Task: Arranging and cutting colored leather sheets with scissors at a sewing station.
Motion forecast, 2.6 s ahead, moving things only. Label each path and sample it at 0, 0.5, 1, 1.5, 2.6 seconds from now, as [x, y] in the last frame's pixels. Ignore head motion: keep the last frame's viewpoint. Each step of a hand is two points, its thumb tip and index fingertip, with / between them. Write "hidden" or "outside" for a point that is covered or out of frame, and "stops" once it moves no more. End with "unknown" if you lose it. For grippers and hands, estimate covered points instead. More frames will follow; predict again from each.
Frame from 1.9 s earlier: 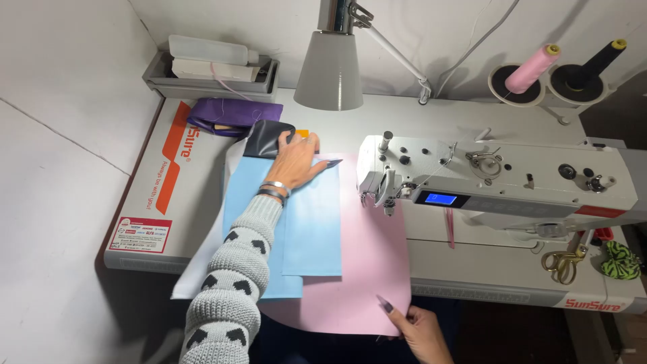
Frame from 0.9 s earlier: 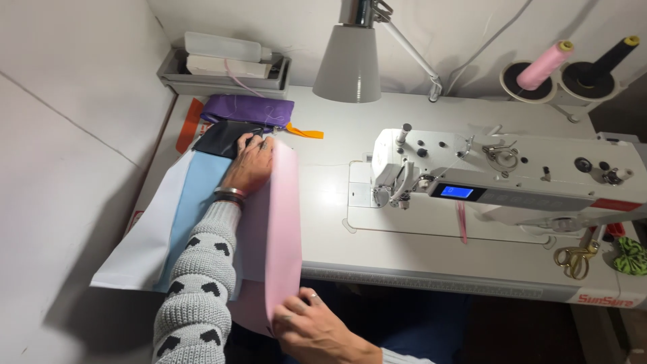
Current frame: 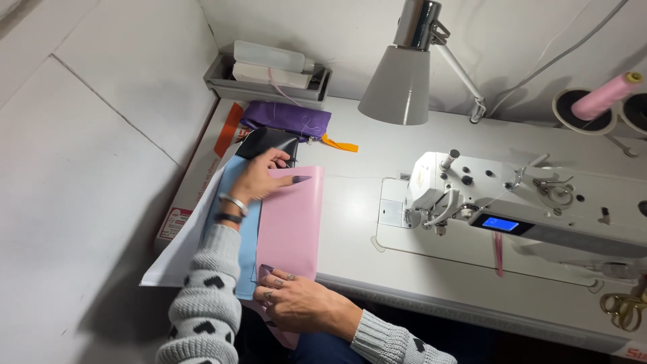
left hand: [294, 183]/[288, 159] [290, 188]/[284, 183] [290, 189]/[286, 186] [286, 188]/[281, 188] [288, 189]/[282, 183]
right hand: [270, 315]/[275, 308] [330, 197]/[337, 177] [312, 173]/[314, 180] [326, 161]/[332, 171] [342, 210]/[345, 184]

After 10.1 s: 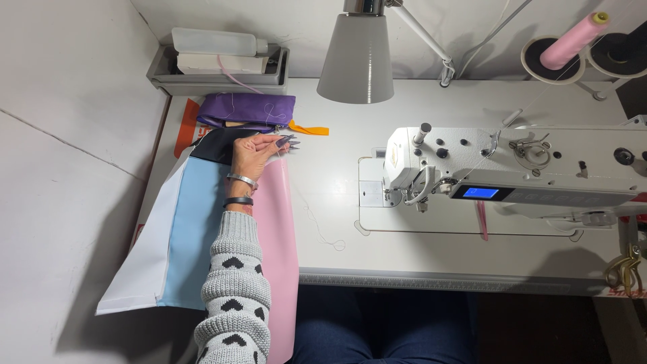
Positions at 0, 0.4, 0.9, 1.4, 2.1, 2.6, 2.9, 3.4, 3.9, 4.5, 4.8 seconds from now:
stack of pink, blue, white and black leather sheets: [216, 233] [215, 234] [215, 235] [208, 229] [203, 226] [203, 222] stops
gold-handled scissors: hidden [625, 264] [624, 277] [521, 262] [295, 229] [284, 194] [283, 192] [282, 182] [280, 179] [276, 176] [275, 176]
left hand: [281, 142]/[280, 137] [279, 144]/[277, 137] [280, 145]/[277, 136] [277, 139]/[276, 133] [265, 143]/[262, 136] [259, 138]/[257, 133] stops

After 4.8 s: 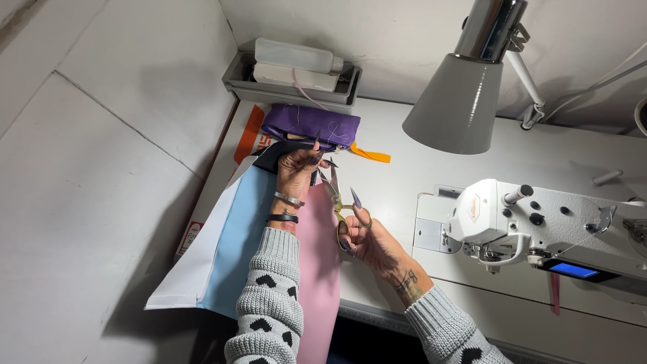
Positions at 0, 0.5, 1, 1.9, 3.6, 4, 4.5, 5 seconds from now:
stack of pink, blue, white and black leather sheets: [264, 244] [266, 244] [260, 252] [260, 252] [260, 252] [260, 252] [260, 252] [245, 273]
gold-handled scissors: [338, 204] [338, 199] [392, 298] [346, 236] hidden outside hidden hidden
left hand: [320, 157]/[319, 152] [316, 158]/[315, 154] [311, 166]/[304, 150] [324, 162]/[330, 159] [328, 191]/[325, 166] [306, 193]/[308, 177] [184, 321]/[179, 319] [290, 355]/[276, 350]
right hand: [358, 201]/[345, 228] [358, 198]/[345, 223] [419, 313]/[400, 332] [336, 258]/[358, 270] outside outside unknown

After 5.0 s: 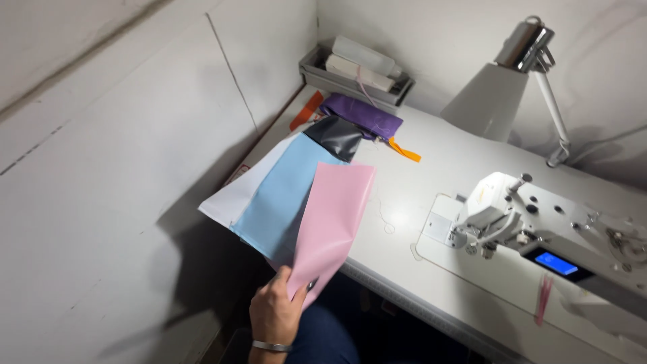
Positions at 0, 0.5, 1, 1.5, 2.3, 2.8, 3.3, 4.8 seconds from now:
stack of pink, blue, white and black leather sheets: [298, 202] [336, 221] [334, 203] [327, 195] [329, 196] [329, 190] [331, 197] [325, 193]
left hand: [307, 290]/[298, 281] [342, 302]/[339, 269] [310, 233]/[314, 214] [306, 168]/[285, 184] [315, 237]/[343, 205] [334, 226]/[345, 198] [335, 224]/[345, 197] [352, 202]/[356, 191]

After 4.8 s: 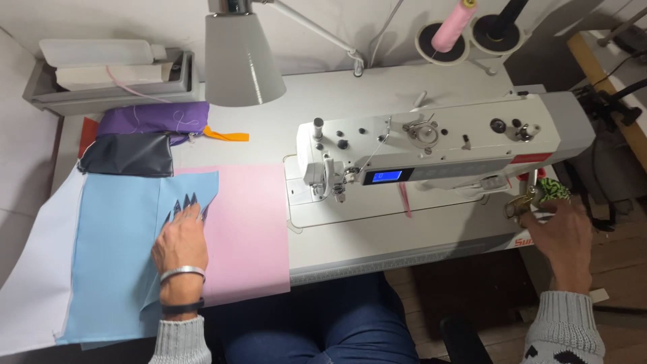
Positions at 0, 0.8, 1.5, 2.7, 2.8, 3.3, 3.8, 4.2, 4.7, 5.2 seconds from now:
stack of pink, blue, white and black leather sheets: [152, 238] [170, 239] [169, 232] [172, 240] stops
left hand: [198, 222]/[196, 207] [198, 215]/[204, 191] [204, 211]/[206, 191] [207, 209]/[215, 194] stops
right hand: [526, 219]/[546, 213] [342, 235]/[344, 225] [201, 229]/[193, 216] [232, 226]/[228, 210] [231, 226]/[227, 210] [229, 223]/[225, 207] [230, 225]/[226, 208] stops

